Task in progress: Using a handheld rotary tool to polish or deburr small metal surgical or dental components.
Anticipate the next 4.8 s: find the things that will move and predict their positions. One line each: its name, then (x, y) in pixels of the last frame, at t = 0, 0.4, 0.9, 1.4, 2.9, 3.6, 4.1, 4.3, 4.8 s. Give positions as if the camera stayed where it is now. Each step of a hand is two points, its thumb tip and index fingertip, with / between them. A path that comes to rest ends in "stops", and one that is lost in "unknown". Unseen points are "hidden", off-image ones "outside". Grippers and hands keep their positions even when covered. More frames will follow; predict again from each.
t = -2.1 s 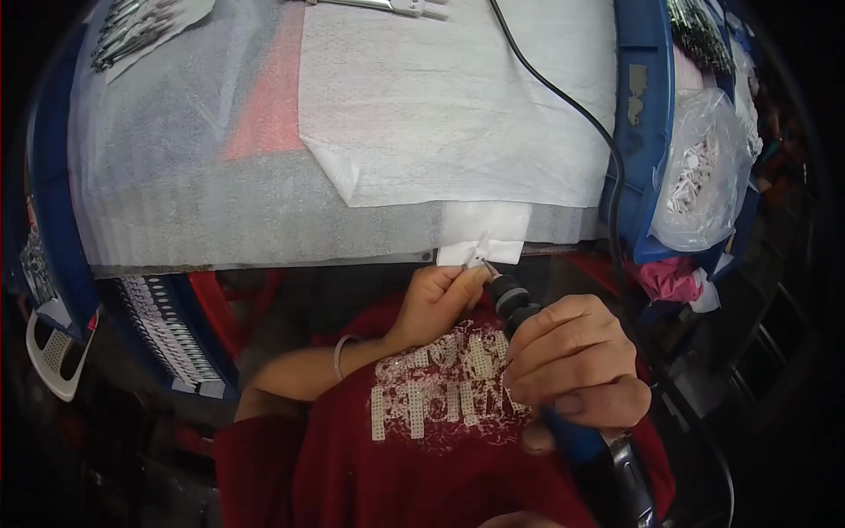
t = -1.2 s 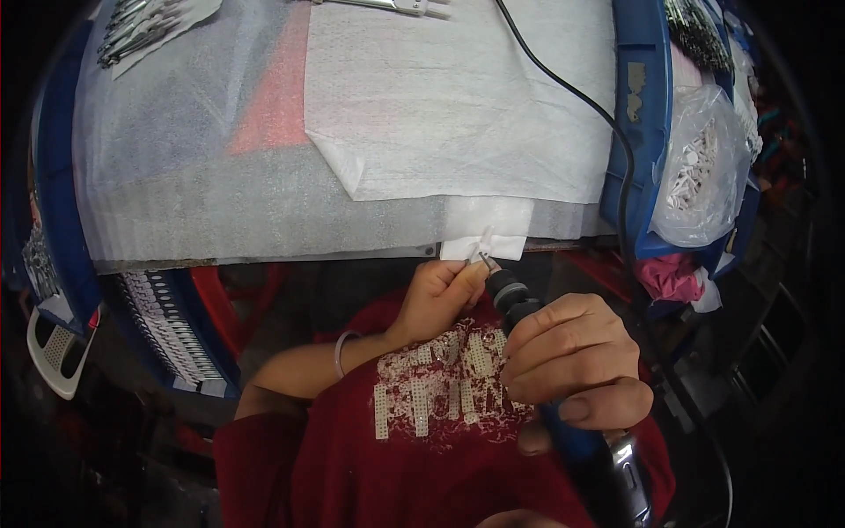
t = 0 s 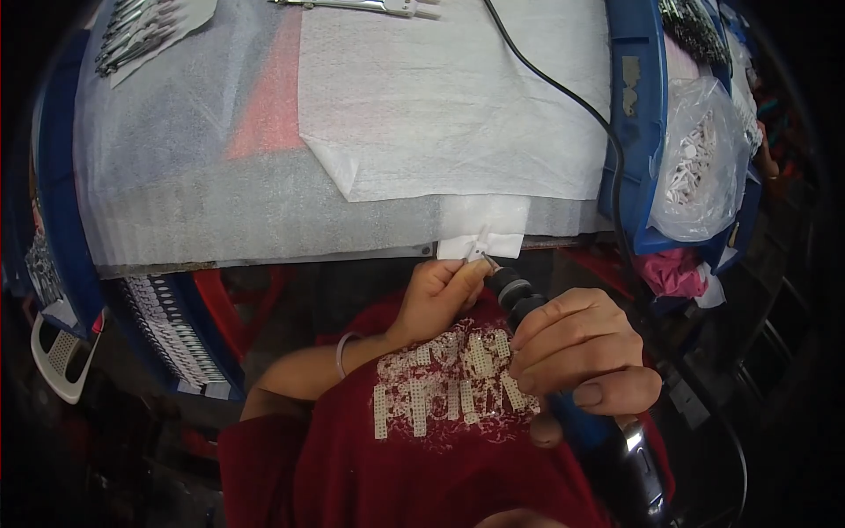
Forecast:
blue and black corded rotary tool: (578, 412) (585, 416) (570, 248) (595, 292) (572, 357) (610, 346) (610, 342) (622, 349) (650, 338)
slim metal instrument with white head: (471, 256) (472, 254) (474, 279) (110, 31) hidden hidden hidden hidden hidden
left hand: (481, 264)/(494, 276) (480, 260)/(481, 291) (471, 281)/(494, 286) (105, 52)/(105, 30) outside outside unknown
right hand: (523, 443)/(586, 393) (524, 435)/(581, 388) (515, 272)/(534, 234) (530, 303)/(559, 264) (500, 366)/(544, 317) (530, 339)/(574, 296) (535, 338)/(579, 294) (540, 339)/(594, 299) (561, 335)/(612, 278)

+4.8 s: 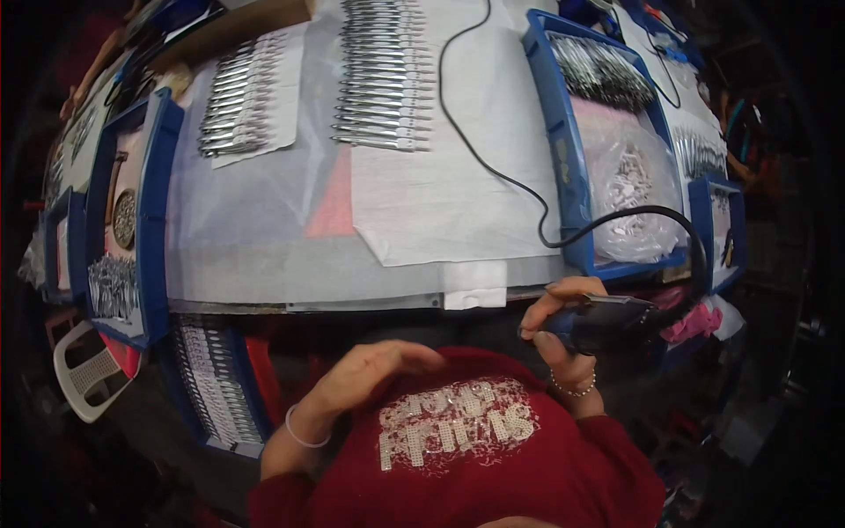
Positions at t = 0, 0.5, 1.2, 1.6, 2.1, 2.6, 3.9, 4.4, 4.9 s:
blue and black corded rotary tool: (601, 325) (575, 340) (581, 317) (576, 299) (575, 315) (587, 325) (570, 332) (587, 337) (579, 335)
slim metal instrument with white head: (382, 143) (382, 143) (382, 143) (382, 143) (382, 143) (382, 143) (384, 155) (363, 134) (456, 326)
left hand: (402, 352)/(432, 354) (135, 508)/outside (373, 345)/(353, 336) (395, 371)/(384, 345) (406, 349)/(381, 343) (396, 358)/(375, 332) (385, 161)/(383, 147) (362, 150)/(363, 138) (453, 314)/(475, 333)
right hand: (526, 338)/(553, 288) (508, 342)/(535, 302) (509, 327)/(536, 277) (510, 313)/(535, 266) (504, 329)/(528, 277) (524, 336)/(550, 290) (508, 333)/(534, 291) (526, 336)/(550, 295) (515, 339)/(538, 297)

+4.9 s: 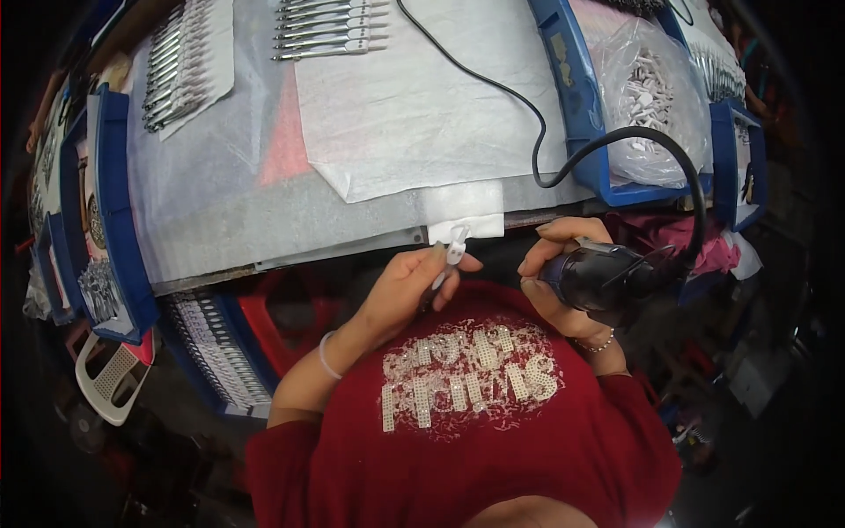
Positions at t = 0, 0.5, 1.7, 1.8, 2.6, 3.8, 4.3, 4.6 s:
blue and black corded rotary tool: (597, 279) (541, 253) (530, 344) (526, 342) (497, 340) (525, 342) (508, 342) (507, 335)
slim metal instrument with white head: (448, 264) (456, 259) (465, 245) stops
left hand: (444, 249)/(473, 269) (449, 234)/(477, 256) (476, 253)/(495, 261) (476, 253)/(495, 261) (475, 258)/(493, 267) (477, 254)/(494, 265) (480, 266)/(495, 278) (479, 260)/(492, 275)
right hand: (518, 280)/(544, 228) (493, 276)/(507, 232) (494, 386)/(539, 313) (493, 384)/(536, 312) (450, 370)/(496, 318) (483, 378)/(527, 313) (463, 378)/(511, 318) (464, 375)/(503, 313)

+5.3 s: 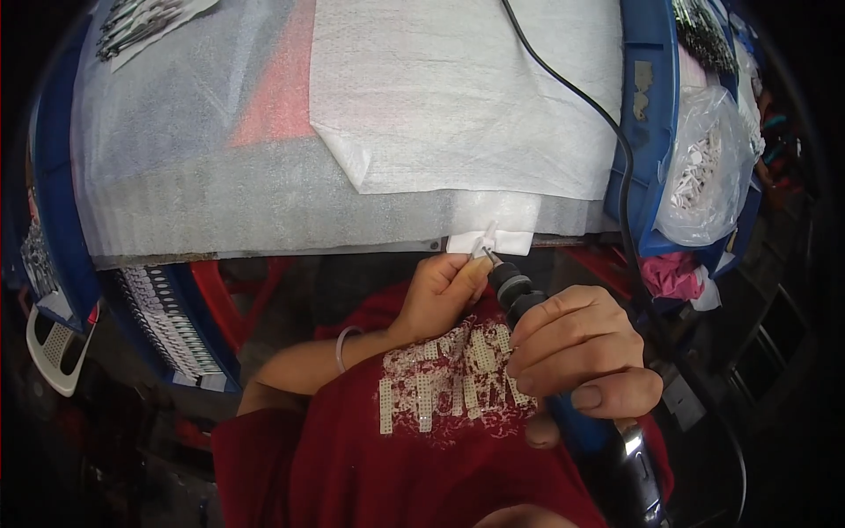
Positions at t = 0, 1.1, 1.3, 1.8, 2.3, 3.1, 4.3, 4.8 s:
blue and black corded rotary tool: (577, 409) (591, 416) (583, 421) (643, 344) (642, 307) (594, 290) (635, 305) (642, 392)
slim metal instrument with white head: (479, 251) (480, 253) (479, 255) (473, 246) (374, 275) outside hidden hidden
left hand: (484, 260)/(485, 288) (487, 263)/(497, 277) (486, 263)/(491, 285) (479, 249)/(497, 264) (354, 284)/(393, 244) outside (489, 356)/(493, 344) (519, 349)/(525, 346)
right hand: (520, 446)/(589, 398) (536, 445)/(602, 397) (528, 446)/(591, 398) (545, 319)/(600, 274) (565, 300)/(611, 256) (525, 291)/(561, 251) (554, 301)/(605, 259) (585, 379)/(639, 355)

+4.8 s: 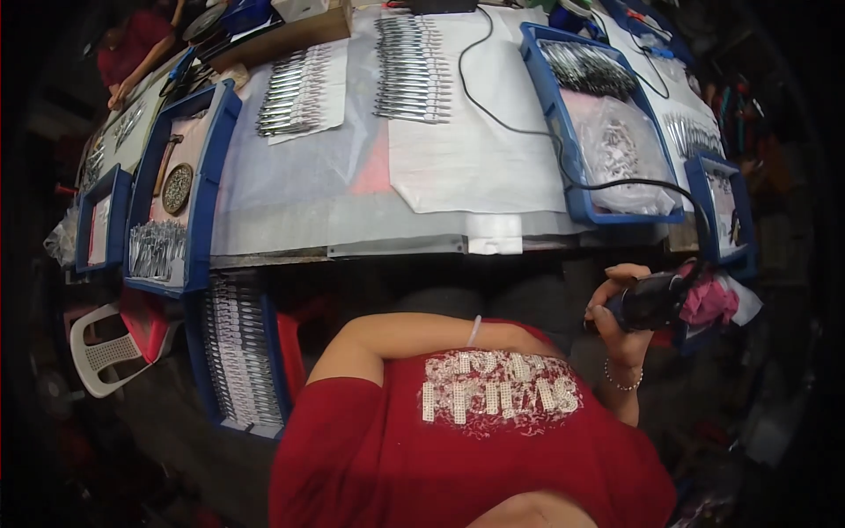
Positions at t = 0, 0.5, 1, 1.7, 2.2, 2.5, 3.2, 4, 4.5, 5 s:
blue and black corded rotary tool: (642, 302) (642, 259) (592, 242) (557, 241) (538, 246) (539, 247) (534, 258) (563, 251) (533, 250) (540, 255)
slim metal instrument with white head: (413, 117) (413, 117) (414, 119) (414, 126) (469, 272) (489, 282) (486, 276) (496, 271) stops
left hand: (551, 360)/(560, 367) (540, 356)/(544, 354) (408, 126)/(409, 116) (412, 135)/(414, 122) (468, 266)/(485, 277) (484, 265)/(502, 291) (475, 257)/(499, 279) (500, 272)/(514, 280) (497, 269)/(504, 289) (503, 271)/(508, 292)
right hand: (588, 314)/(614, 269) (587, 274)/(606, 234) (542, 255)/(556, 216) (527, 259)/(538, 228) (517, 266)/(524, 241) (516, 269)/(523, 242) (508, 276)/(516, 244) (540, 293)/(564, 230) (517, 291)/(528, 230) (509, 286)/(528, 245)

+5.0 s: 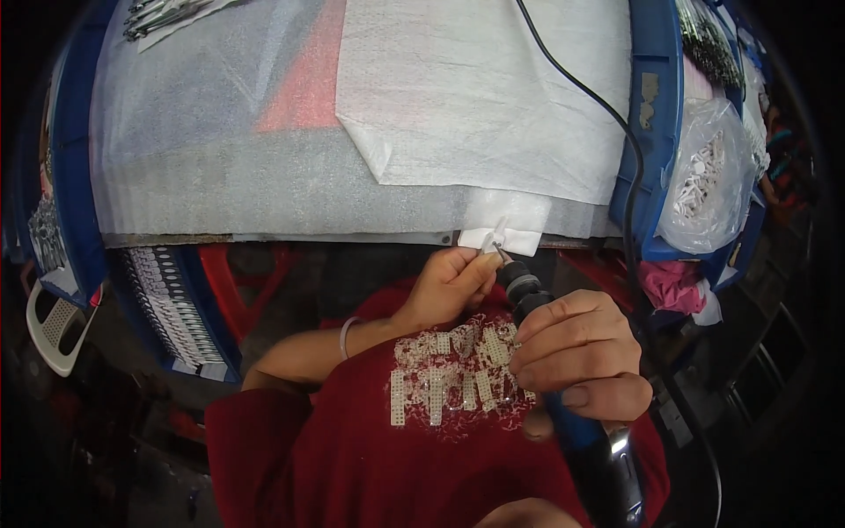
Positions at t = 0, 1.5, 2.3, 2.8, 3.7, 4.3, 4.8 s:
blue and black corded rotary tool: (573, 409) (581, 401) (569, 396) (579, 400) (593, 400) (580, 397) (636, 414)
left hand: (493, 252)/(494, 283) (487, 256)/(500, 269) (492, 259)/(491, 284) (488, 255)/(489, 282) (489, 253)/(495, 274) (487, 255)/(490, 279) (483, 252)/(499, 265)
right hand: (512, 418)/(566, 396) (525, 427)/(588, 379) (510, 406)/(548, 371) (526, 429)/(589, 380) (531, 420)/(601, 373) (522, 418)/(579, 374) (581, 446)/(668, 388)

